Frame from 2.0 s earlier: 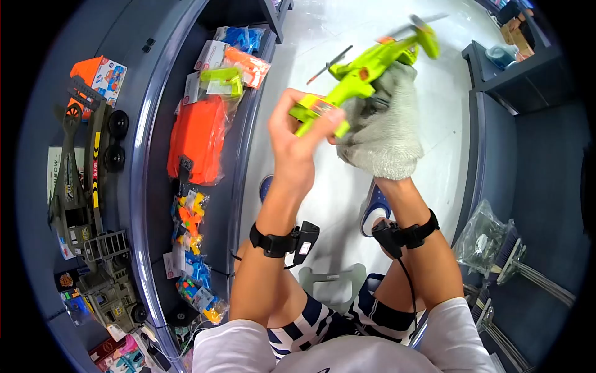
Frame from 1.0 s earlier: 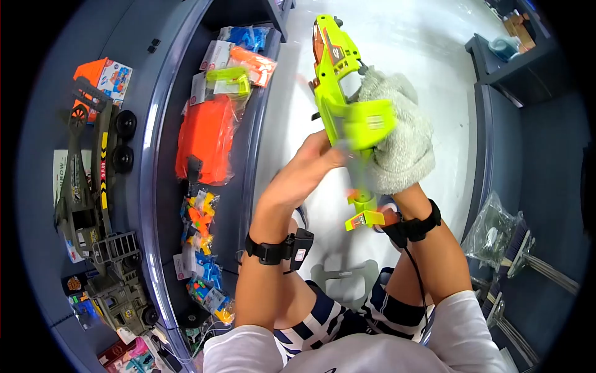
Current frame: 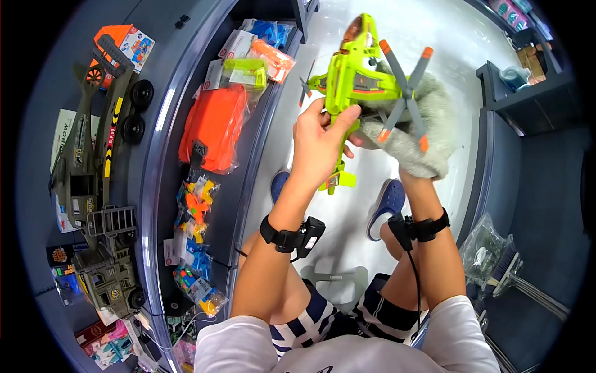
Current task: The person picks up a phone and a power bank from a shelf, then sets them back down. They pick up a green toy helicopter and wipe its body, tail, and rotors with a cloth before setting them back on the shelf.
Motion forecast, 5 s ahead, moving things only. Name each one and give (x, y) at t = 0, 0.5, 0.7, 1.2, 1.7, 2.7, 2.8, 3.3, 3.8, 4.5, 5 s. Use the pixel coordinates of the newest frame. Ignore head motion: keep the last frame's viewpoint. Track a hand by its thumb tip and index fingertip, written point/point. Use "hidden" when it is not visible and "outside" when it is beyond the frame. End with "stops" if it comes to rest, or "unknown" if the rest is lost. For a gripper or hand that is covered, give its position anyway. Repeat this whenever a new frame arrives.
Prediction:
green toy helicopter: (345, 84) (301, 72) (305, 70) (323, 69) (328, 69) (269, 63) (267, 62) (262, 58) (245, 81) (306, 62) (324, 66)
gray cloth: (419, 126) (425, 133) (413, 133) (379, 137) (391, 136) (412, 133) (412, 133) (406, 133) (408, 134) (415, 123) (413, 128)
left hand: (359, 109)/(352, 105) (321, 93)/(307, 96) (326, 97)/(298, 90) (337, 103)/(278, 75) (350, 103)/(318, 76) (266, 83)/(284, 74) (266, 83)/(283, 73) (269, 98)/(292, 79) (261, 159)/(311, 100) (327, 100)/(302, 70) (315, 102)/(288, 67)
right hand: (372, 125)/(393, 94) (403, 125)/(425, 103) (405, 127)/(419, 100) (349, 159)/(357, 116) (365, 131)/(372, 98) (402, 112)/(407, 102) (401, 112)/(409, 101) (407, 111)/(408, 100) (389, 118)/(397, 104) (383, 123)/(400, 96) (391, 111)/(407, 95)

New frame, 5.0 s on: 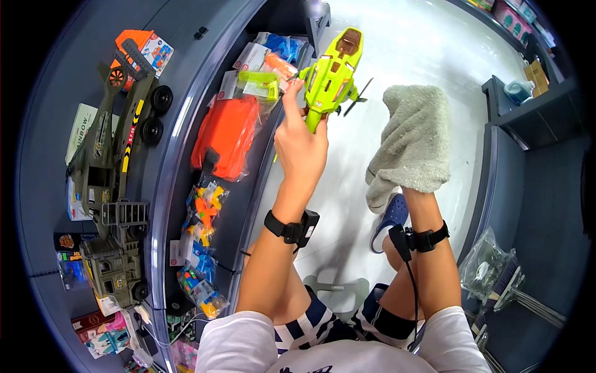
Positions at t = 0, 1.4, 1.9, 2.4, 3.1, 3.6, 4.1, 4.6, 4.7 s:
green toy helicopter: (329, 84) (300, 83) (307, 82) (371, 120) (326, 132) (349, 178) (348, 189) (355, 191) (355, 191)
gray cloth: (412, 142) (403, 147) (411, 141) (428, 140) (457, 155) (490, 181) (468, 191) (449, 170) (448, 170)
left hand: (320, 117)/(297, 84) (328, 103)/(327, 110) (326, 112)/(346, 113) (373, 165)/(370, 153) (327, 158)/(319, 152) (345, 193)/(336, 188) (343, 208)/(340, 197) (339, 235)/(321, 226) (346, 230)/(331, 220)
right hand: (391, 126)/(407, 110) (408, 119)/(399, 111) (392, 115)/(393, 104) (396, 145)/(407, 123) (441, 127)/(449, 127) (470, 142)/(474, 141) (469, 145)/(470, 145) (464, 136)/(464, 138) (460, 138)/(460, 141)

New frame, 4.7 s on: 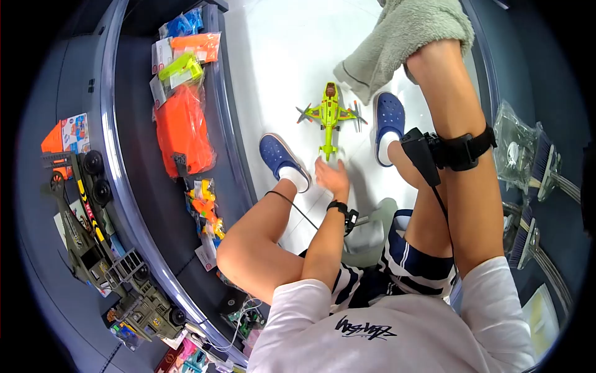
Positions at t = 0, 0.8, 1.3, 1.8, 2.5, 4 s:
green toy helicopter: (330, 112) (333, 101) (196, 41) (194, 24) (167, 44) (143, 72)
gray cloth: (405, 39) (385, 20) (400, 18) (352, 26) (386, 13) (364, 23)
left hand: (340, 158)/(319, 155) (351, 127)/(346, 127) (259, 74)/(250, 75) (252, 79)/(252, 90) (221, 85)/(225, 103) (183, 101)/(186, 118)
right hand: outside outside outside outside outside (341, 10)/outside

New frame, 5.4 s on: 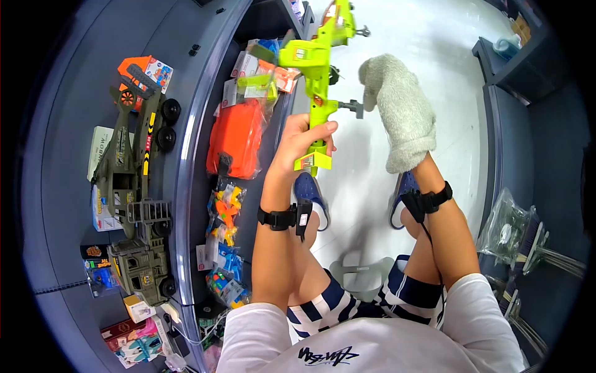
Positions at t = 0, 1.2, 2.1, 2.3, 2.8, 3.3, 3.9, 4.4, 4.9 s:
green toy helicopter: (319, 73) (375, 102) (303, 69) (292, 68) (283, 67) (277, 71) (255, 80) (228, 90) (230, 90)
gray cloth: (400, 110) (403, 130) (420, 123) (422, 122) (408, 118) (404, 126) (410, 108) (476, 84) (399, 92)
left hand: (332, 120)/(328, 133) (364, 142)/(355, 152) (300, 105)/(305, 128) (291, 106)/(297, 129) (283, 107)/(290, 129) (280, 107)/(286, 127) (262, 107)/(270, 125) (236, 114)/(243, 131) (239, 113)/(246, 130)
right hand: (383, 106)/(390, 88) (381, 106)/(382, 110) (389, 121)/(402, 118) (400, 99)/(410, 94) (385, 113)/(386, 97) (418, 110)/(416, 102) (460, 97)/(437, 83) (407, 136)/(408, 123) (385, 108)/(387, 91)

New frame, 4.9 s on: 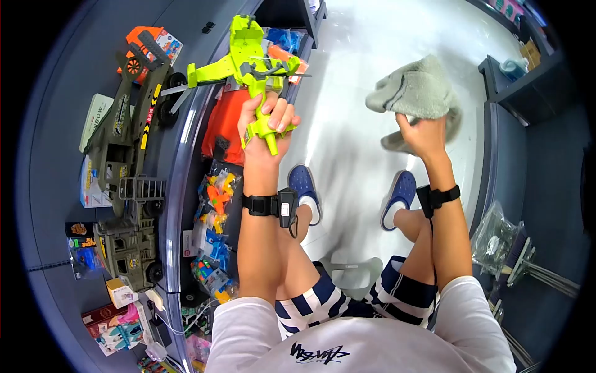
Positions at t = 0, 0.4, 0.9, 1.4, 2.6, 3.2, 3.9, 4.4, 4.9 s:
green toy helicopter: (251, 67) (270, 73) (274, 51) (286, 59) (362, 80) (288, 81) (324, 82) (342, 92) (311, 77)
gray cloth: (416, 95) (401, 112) (363, 112) (338, 130) (382, 142) (381, 108) (367, 137) (371, 157) (381, 135)
left hand: (256, 93)/(262, 111) (298, 98)/(298, 109) (300, 90)/(288, 101) (326, 99)/(314, 90) (333, 89)/(352, 83) (312, 83)/(306, 79) (358, 114)/(346, 83) (368, 134)/(361, 117) (341, 99)/(342, 87)
right hand: (400, 108)/(404, 93) (397, 105)/(399, 98) (351, 134)/(357, 103) (319, 149)/(320, 126) (367, 124)/(361, 119) (377, 143)/(370, 114) (361, 138)/(357, 120) (361, 142)/(357, 128) (403, 120)/(398, 118)

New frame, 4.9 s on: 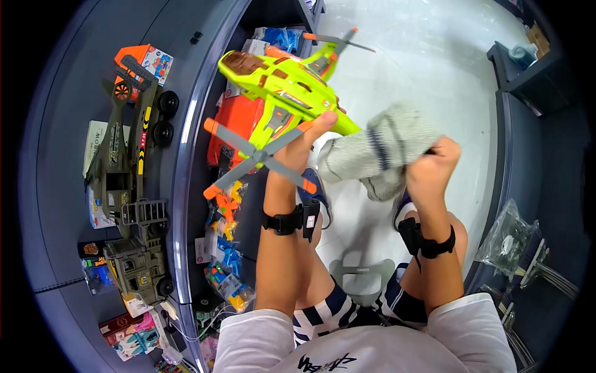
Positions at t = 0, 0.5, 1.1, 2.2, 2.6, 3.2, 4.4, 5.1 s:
green toy helicopter: (298, 90) (253, 94) (292, 86) (306, 89) (285, 90) (286, 98) (262, 102) (309, 85)
gray cloth: (382, 151) (439, 138) (377, 175) (405, 174) (385, 151) (419, 147) (417, 138) (388, 133)
left hand: (333, 113)/(335, 96) (245, 99)/(267, 79) (296, 95)/(321, 78) (302, 104)/(329, 74) (287, 99)/(309, 81) (281, 83)/(293, 83) (279, 85)/(291, 83) (331, 84)/(339, 71)
right hand: (406, 133)/(401, 130) (447, 161)/(439, 140) (381, 150)/(370, 130) (413, 152)/(395, 129) (370, 157)/(370, 137) (415, 146)/(431, 126) (418, 131)/(427, 116) (399, 125)/(400, 104)

